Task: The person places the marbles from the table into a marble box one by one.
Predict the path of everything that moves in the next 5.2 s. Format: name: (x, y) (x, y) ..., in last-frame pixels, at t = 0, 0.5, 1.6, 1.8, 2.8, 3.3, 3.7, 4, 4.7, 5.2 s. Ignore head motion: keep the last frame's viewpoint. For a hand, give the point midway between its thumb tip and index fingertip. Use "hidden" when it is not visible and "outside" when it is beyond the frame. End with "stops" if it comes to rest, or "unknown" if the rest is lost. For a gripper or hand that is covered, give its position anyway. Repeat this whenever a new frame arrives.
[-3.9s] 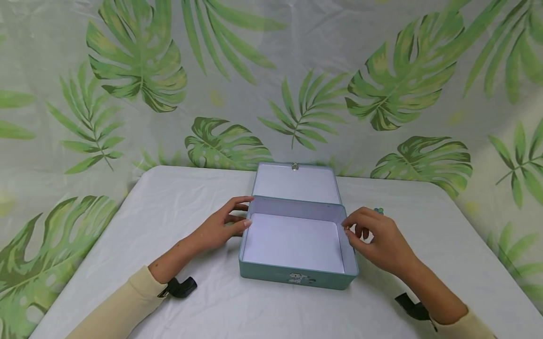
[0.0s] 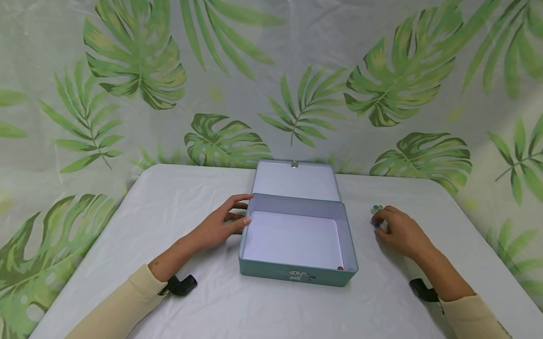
dark blue marble: (373, 221) (369, 225) (353, 219) (347, 220) (340, 228) (338, 254) stops
right hand: (376, 226) (373, 226) (357, 222) (352, 225) (343, 232) (342, 233) (353, 224) (367, 215) (382, 211) (383, 215)

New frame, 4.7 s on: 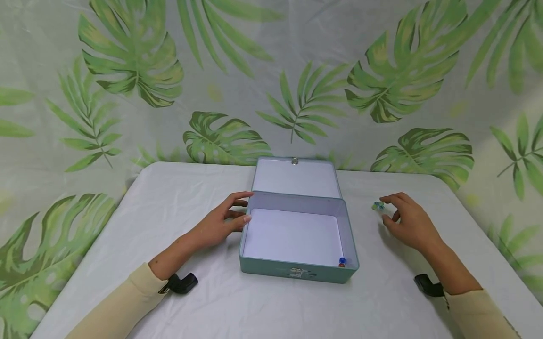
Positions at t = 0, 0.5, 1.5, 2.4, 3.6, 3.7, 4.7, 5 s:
light blue glass marble: (380, 207) (381, 208) (379, 220) (365, 218) (319, 242) (319, 242) hidden hidden
right hand: (384, 208) (384, 212) (381, 222) (367, 219) (360, 216) (363, 213) (383, 206) (382, 210)

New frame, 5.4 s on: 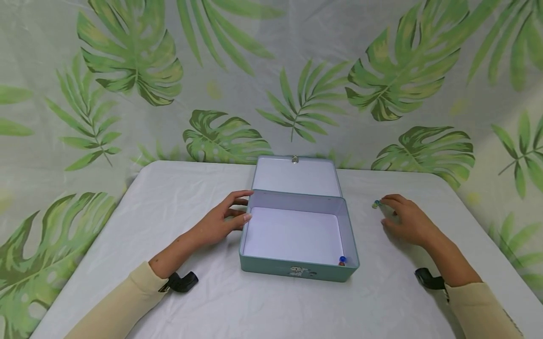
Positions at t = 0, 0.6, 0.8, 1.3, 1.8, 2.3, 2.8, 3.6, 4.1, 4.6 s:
green glass marble: (382, 203) hidden hidden hidden (356, 215) (344, 220) (340, 253) stops
right hand: (383, 210) (384, 217) (384, 219) (373, 215) (358, 217) (347, 221) (365, 208) (382, 208) (382, 212) (386, 218)

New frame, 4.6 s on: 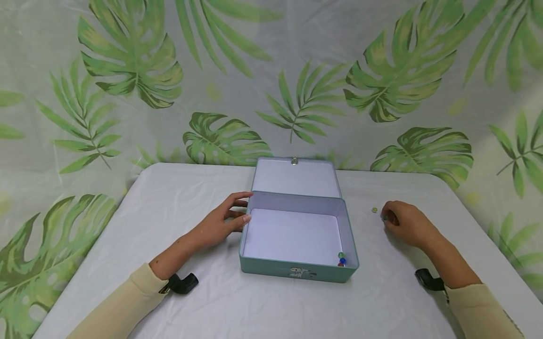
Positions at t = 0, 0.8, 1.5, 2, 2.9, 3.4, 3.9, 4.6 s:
teal blue glass marble: (376, 209) (369, 216) (351, 220) (345, 223) (290, 236) (290, 236) (290, 236) hidden
right hand: (386, 219) (372, 217) (356, 220) (352, 222) (368, 210) (374, 210) (375, 216) (372, 219)

